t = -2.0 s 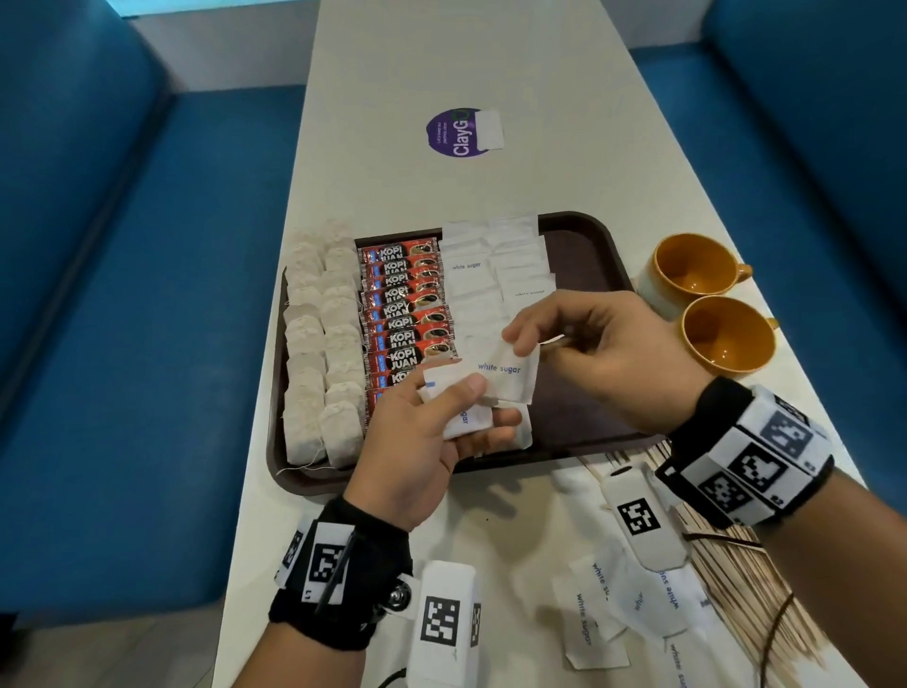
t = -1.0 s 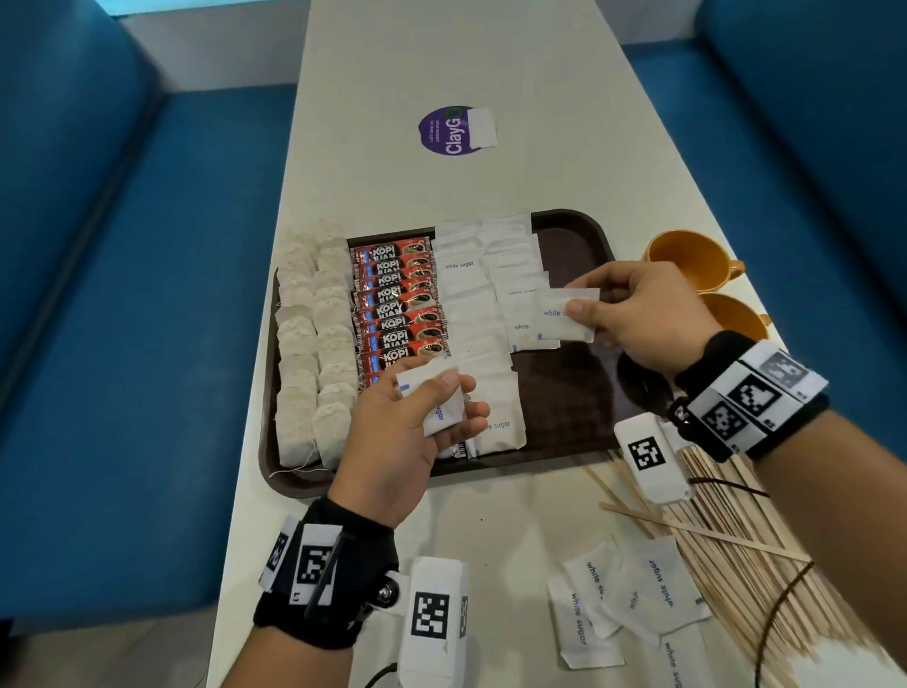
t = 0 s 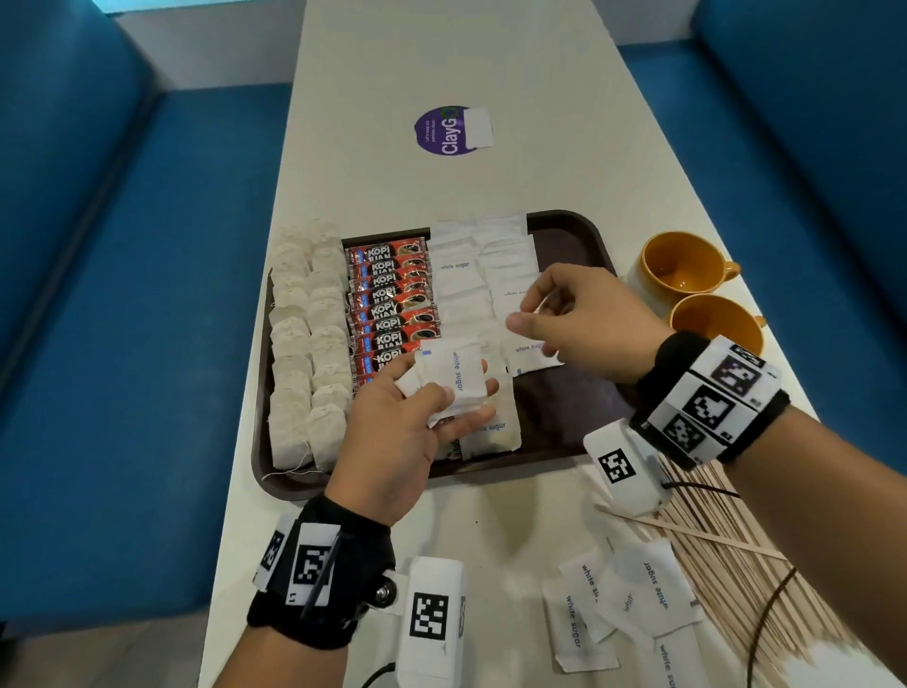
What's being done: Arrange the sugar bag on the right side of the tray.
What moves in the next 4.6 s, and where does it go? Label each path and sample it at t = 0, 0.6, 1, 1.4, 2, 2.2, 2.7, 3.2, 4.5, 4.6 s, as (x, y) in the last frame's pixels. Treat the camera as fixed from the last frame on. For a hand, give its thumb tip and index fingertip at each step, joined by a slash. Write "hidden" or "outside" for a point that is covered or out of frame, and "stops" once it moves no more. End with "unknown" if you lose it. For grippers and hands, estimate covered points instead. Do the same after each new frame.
white sugar packet: (455, 372) (514, 366) (500, 375) (501, 373) (552, 344) (541, 363) (537, 369) (531, 366) hidden hidden
white sugar packet: hidden hidden hidden hidden hidden hidden hidden (435, 389) (495, 375) (492, 371)
white sugar packet: (429, 380) (458, 403) (432, 382) (421, 369) (419, 378) (423, 380) (422, 383) hidden (440, 398) (437, 394)
left hand: (450, 395)/(459, 355) (449, 362)/(475, 365) (472, 385)/(453, 361) (467, 365)/(447, 346) (449, 370)/(444, 362) (451, 371)/(449, 366) (447, 380)/(448, 371) (427, 411)/(446, 364) (465, 390)/(472, 372) (467, 388)/(468, 369)
right hand: (504, 316)/(524, 310) (510, 349)/(492, 336) (502, 363)/(490, 318) (523, 365)/(518, 358) (565, 336)/(563, 322) (555, 355)/(550, 341) (544, 360)/(558, 329) (531, 381)/(544, 352) (531, 370)/(520, 376) (534, 368)/(515, 370)

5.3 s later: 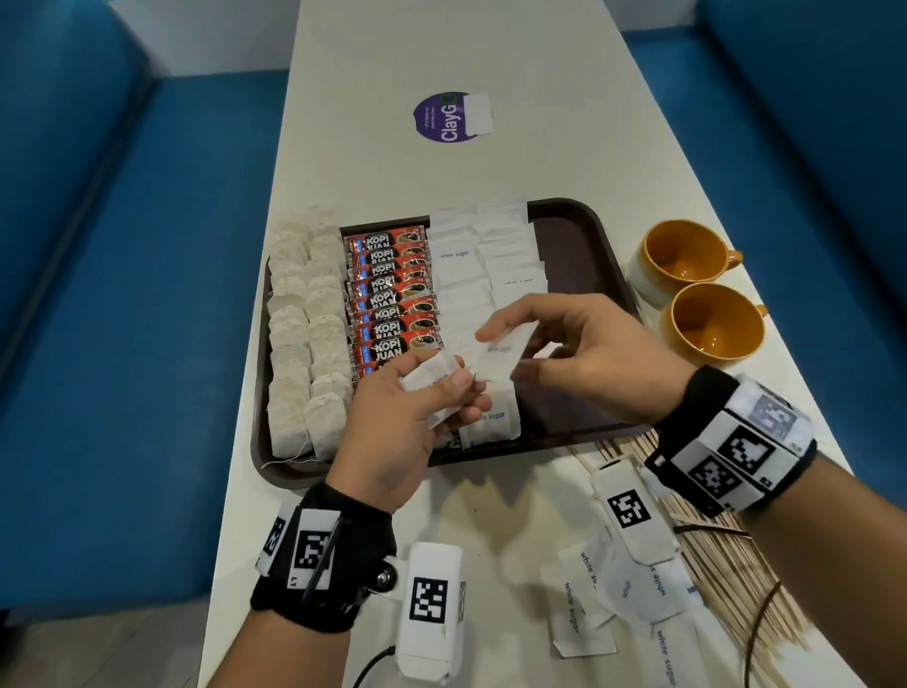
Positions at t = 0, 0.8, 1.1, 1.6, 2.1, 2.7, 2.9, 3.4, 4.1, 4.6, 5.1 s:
white sugar packet: (502, 350) (522, 368) (507, 351) (507, 359) (568, 352) (540, 368) (543, 379) (543, 379) (543, 379) hidden hidden
white sugar packet: (432, 379) (436, 371) (428, 368) (417, 358) (426, 374) (462, 363) (467, 363) (484, 350) (476, 355) (510, 362) (554, 386)
left hand: (466, 373)/(464, 358) (484, 369)/(464, 348) (487, 370)/(454, 344) (476, 360)/(440, 340) (427, 388)/(431, 357) (456, 376)/(449, 362) (458, 374)/(450, 362) (444, 355)/(459, 370) (465, 375)/(475, 351) (475, 376)/(467, 355) (517, 419)/(517, 396)
right hand: (517, 373)/(490, 343) (524, 351)/(502, 352) (518, 364)/(509, 326) (517, 369)/(514, 347) (564, 335)/(562, 329) (538, 360)/(550, 346) (535, 338)/(551, 323) (502, 359)/(510, 343) (499, 336)/(514, 308) (536, 362)/(534, 350) (558, 384)/(563, 364)

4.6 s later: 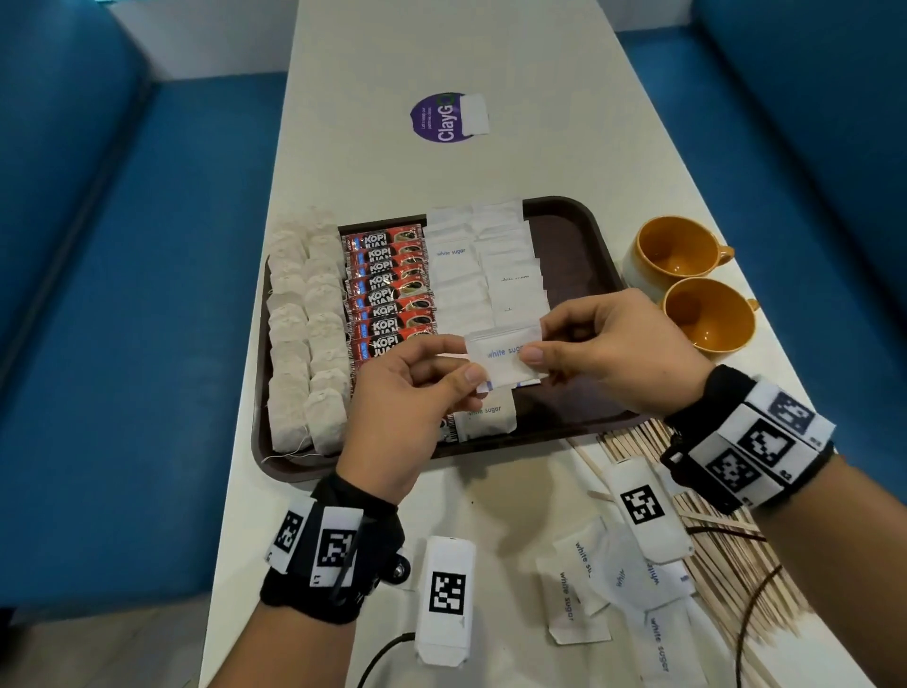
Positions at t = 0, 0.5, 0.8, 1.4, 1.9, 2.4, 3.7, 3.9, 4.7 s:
white sugar packet: (505, 356) (549, 380) (545, 382) stops
bunch of white sugar packets: (615, 580) (615, 580) (615, 580) (615, 580) (615, 580) (615, 580) (599, 589) (573, 560) (580, 547)
left hand: (471, 370)/(463, 349) (512, 412)/(512, 390) (547, 447)/(534, 389) (504, 383)/(467, 333) (490, 383)/(456, 335) (494, 391)/(462, 342) (565, 647)/(578, 572) outside/(700, 683) outside/(731, 585)
right hand: (530, 355)/(528, 344) (553, 378)/(558, 359) (553, 382)/(564, 358) (546, 372)/(558, 344) (542, 365)/(558, 323) (537, 339)/(552, 307) (623, 586)/(580, 515) (624, 575)/(587, 508) (647, 534)/(616, 490)

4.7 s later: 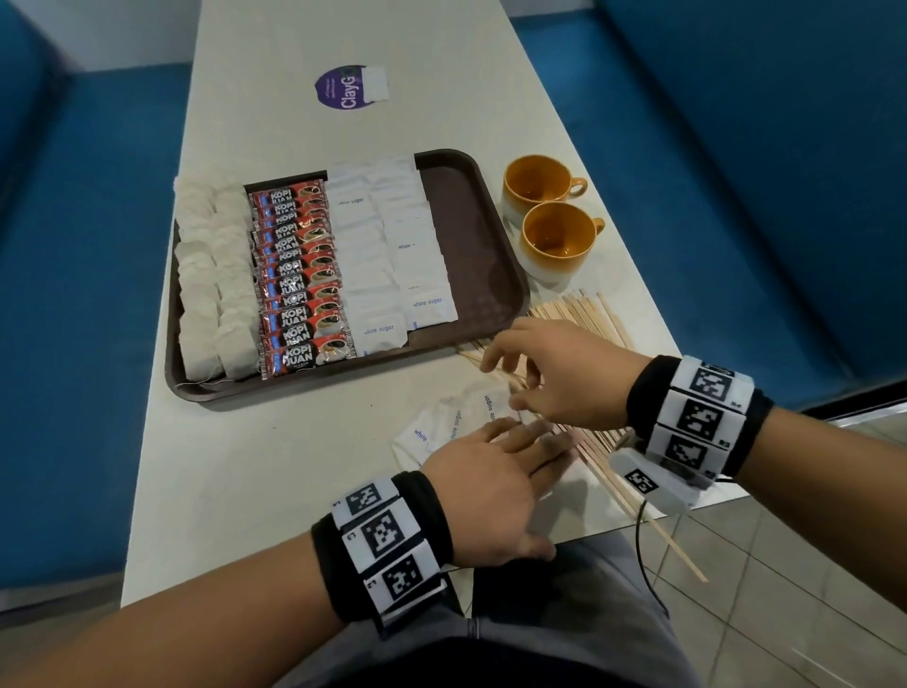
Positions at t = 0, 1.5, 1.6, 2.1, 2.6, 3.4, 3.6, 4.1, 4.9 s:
bunch of white sugar packets: (456, 424) (367, 474) (360, 468) (364, 467) (337, 490) (344, 489) (370, 490) (301, 465) (354, 385)
left hand: (558, 539)/(576, 439) (379, 524)/(377, 411) (379, 488)/(369, 395) (354, 434)/(366, 373) (331, 467)/(320, 456) (336, 497)/(328, 480) (357, 515)/(357, 508) (290, 461)/(287, 425) (334, 376)/(343, 356)
right hand: (504, 403)/(479, 371) (425, 468)/(427, 421) (433, 466)/(437, 443) (431, 458)/(425, 406) (438, 448)/(419, 423) (383, 481)/(369, 444) (382, 499)/(358, 438) (382, 510)/(366, 466) (380, 376)/(392, 361)

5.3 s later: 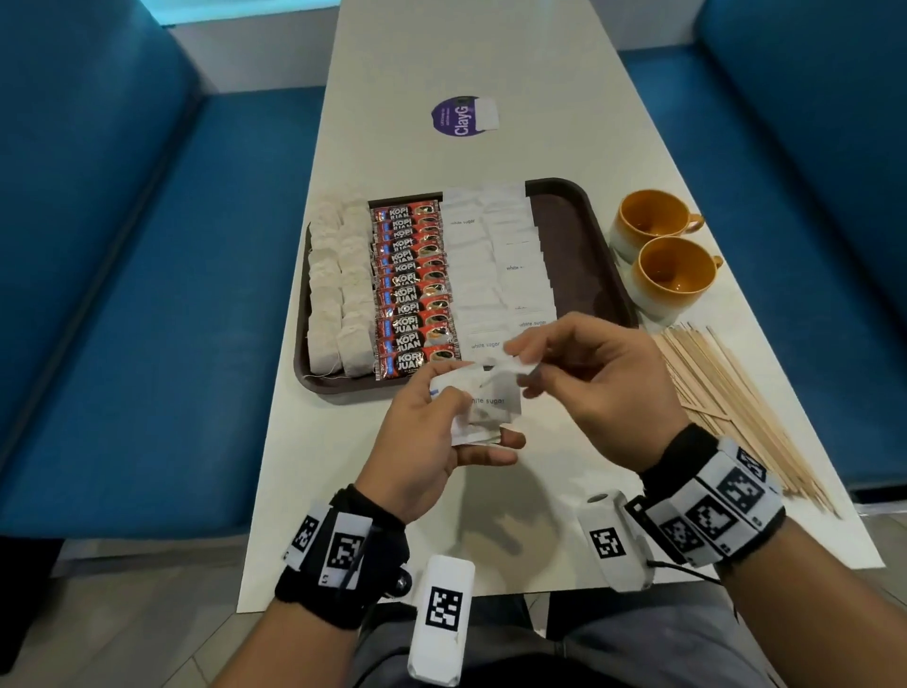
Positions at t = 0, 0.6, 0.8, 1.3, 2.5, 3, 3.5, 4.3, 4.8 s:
bunch of white sugar packets: (478, 401) (462, 379) (460, 379) (451, 397) (462, 384) (444, 372) (447, 394) (455, 379) (462, 390)
white sugar packet: (507, 363) (520, 379) (529, 361) (536, 339) hidden hidden hidden hidden hidden
white sugar packet: hidden hidden hidden hidden (513, 385) (498, 353) (538, 339) hidden hidden
left hand: (461, 398)/(477, 369) (493, 390)/(476, 351) (489, 387)/(471, 350) (457, 400)/(456, 367) (489, 373)/(483, 350) (484, 377)/(464, 348) (460, 393)/(460, 367) (484, 383)/(478, 359) (468, 372)/(486, 359)
right hand: (531, 371)/(527, 364) (538, 368)/(535, 348) (537, 351)/(533, 338) (535, 324)/(532, 319) (517, 382)/(515, 376) (515, 359)/(517, 336) (535, 324)/(530, 323) (484, 376)/(483, 361) (497, 351)/(489, 347)

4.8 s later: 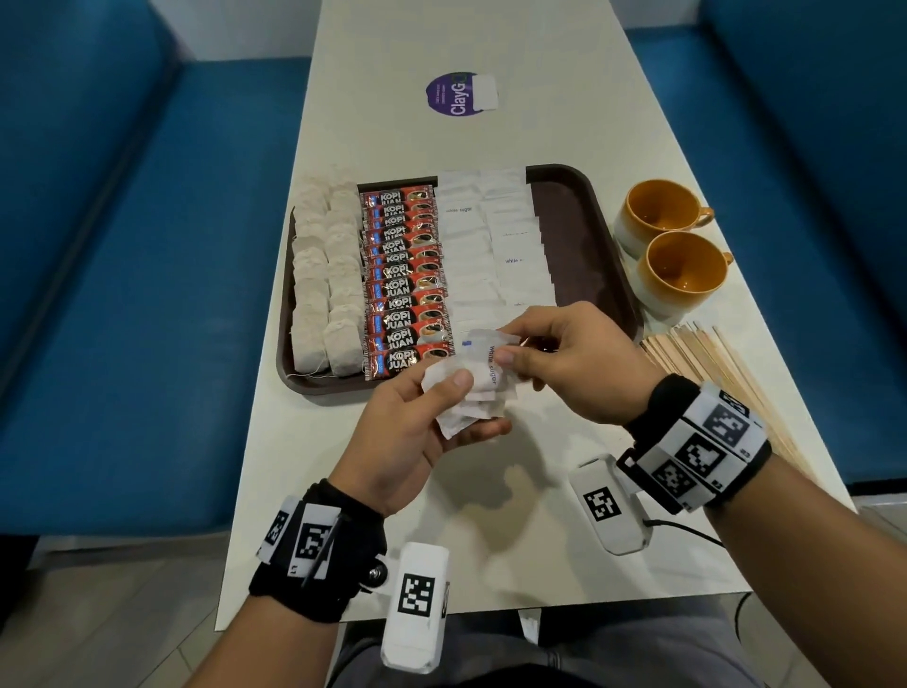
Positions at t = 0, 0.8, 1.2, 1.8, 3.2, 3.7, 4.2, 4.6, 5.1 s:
bunch of white sugar packets: (458, 396) (413, 373) (397, 376) (391, 381) (392, 360) (403, 365) (403, 364) (403, 369) (428, 367)
white sugar packet: hidden hidden hidden hidden (464, 350) (489, 343) (495, 345) (546, 328) (540, 340)
left hand: (465, 377)/(484, 362) (471, 367)/(452, 368) (452, 379)/(430, 376) (400, 406)/(419, 371) (443, 358)/(448, 345) (448, 359)/(450, 356) (462, 372)/(444, 364) (440, 379)/(443, 365) (439, 382)/(448, 357)
right hand: (496, 354)/(487, 349) (492, 358)/(483, 345) (505, 352)/(502, 338) (494, 333)/(492, 329) (500, 363)/(477, 355) (490, 342)/(489, 336) (505, 340)/(506, 328) (554, 304)/(550, 308) (541, 311)/(549, 294)

